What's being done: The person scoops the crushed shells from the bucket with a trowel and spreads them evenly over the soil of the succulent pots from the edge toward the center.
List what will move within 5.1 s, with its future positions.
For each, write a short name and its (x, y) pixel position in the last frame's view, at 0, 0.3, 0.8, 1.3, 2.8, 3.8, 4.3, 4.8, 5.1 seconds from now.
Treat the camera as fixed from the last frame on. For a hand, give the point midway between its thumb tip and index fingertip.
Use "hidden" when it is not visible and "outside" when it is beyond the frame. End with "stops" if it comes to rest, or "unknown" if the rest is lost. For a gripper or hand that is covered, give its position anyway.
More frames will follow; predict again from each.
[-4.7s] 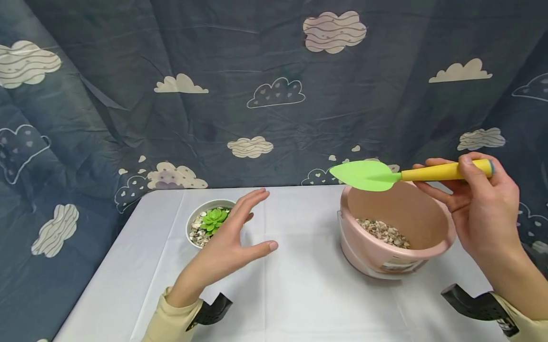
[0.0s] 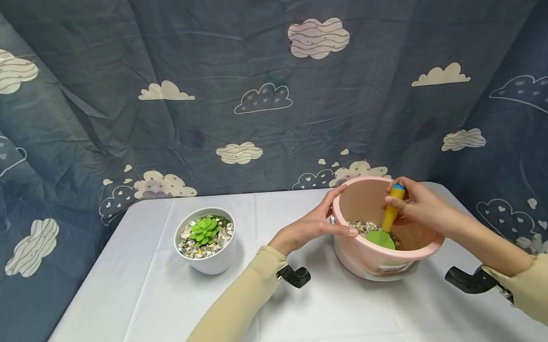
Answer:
green trowel with yellow handle: (386, 229) (382, 227) (372, 222) (376, 213) (412, 205) (417, 197) (402, 191) (384, 193) (369, 196)
left hand: (357, 205) (357, 206) (356, 204) (357, 205) (353, 204) (341, 206) (319, 203) (297, 203) (281, 207)
right hand: (390, 197) (384, 194) (379, 188) (397, 180) (459, 187) (467, 178) (453, 173) (434, 173) (418, 174)

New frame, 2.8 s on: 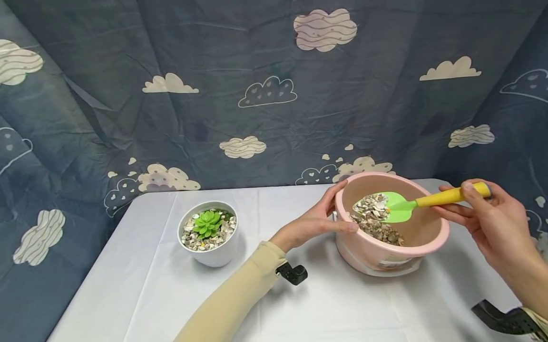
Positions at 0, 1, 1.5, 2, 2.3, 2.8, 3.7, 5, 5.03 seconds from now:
green trowel with yellow handle: (417, 202) (422, 194) (408, 188) (389, 190) (373, 192) (352, 190) (320, 199) (266, 202) (265, 202)
left hand: (357, 201) (345, 202) (322, 199) (300, 198) (285, 202) (256, 203) (214, 223) (206, 226) (206, 226)
right hand: (466, 184) (475, 176) (461, 171) (441, 169) (424, 171) (401, 171) (363, 174) (304, 181) (303, 181)

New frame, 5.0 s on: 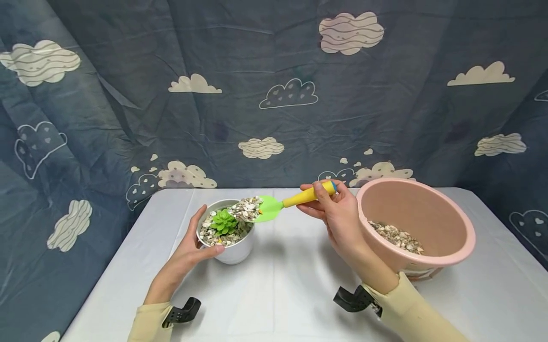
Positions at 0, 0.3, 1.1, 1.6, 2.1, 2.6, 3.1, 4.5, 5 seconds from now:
green trowel with yellow handle: (283, 203) (277, 202) (259, 204) (256, 204) (253, 204) (252, 203) (253, 205) (269, 198) (269, 198)
right hand: (322, 184) (315, 184) (294, 189) (286, 188) (283, 185) (281, 184) (282, 186) (299, 188) (295, 192)

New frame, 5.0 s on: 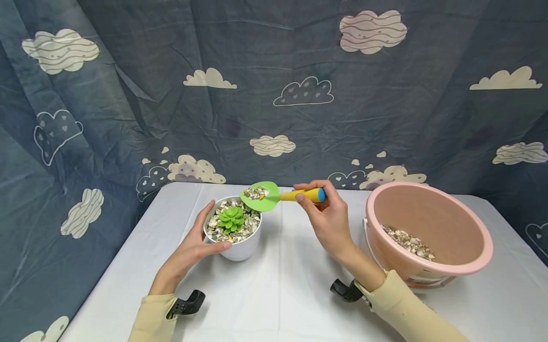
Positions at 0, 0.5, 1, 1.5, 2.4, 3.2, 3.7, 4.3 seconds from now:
green trowel with yellow handle: (281, 197) (280, 196) (280, 199) (278, 199) (284, 201) (301, 193) (345, 189) (397, 178)
right hand: (308, 192) (306, 196) (305, 201) (302, 207) (314, 197) (346, 188) (400, 179) (461, 166)

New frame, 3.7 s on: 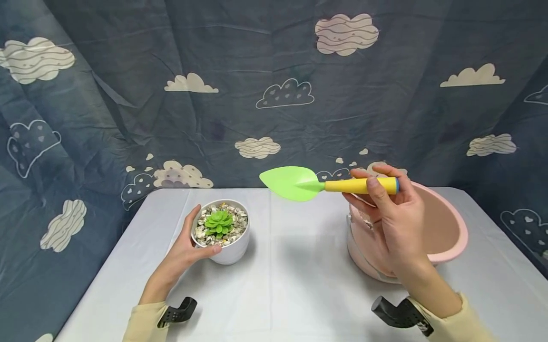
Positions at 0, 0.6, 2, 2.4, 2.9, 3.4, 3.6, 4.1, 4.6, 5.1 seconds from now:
green trowel with yellow handle: (325, 186) (375, 174) (417, 197) (409, 219) (405, 227) (400, 229) (400, 229) (397, 229) (395, 228) hidden
right hand: (376, 175) (432, 159) (452, 159) (427, 175) (416, 186) (409, 190) (409, 189) (406, 188) (402, 187) unknown

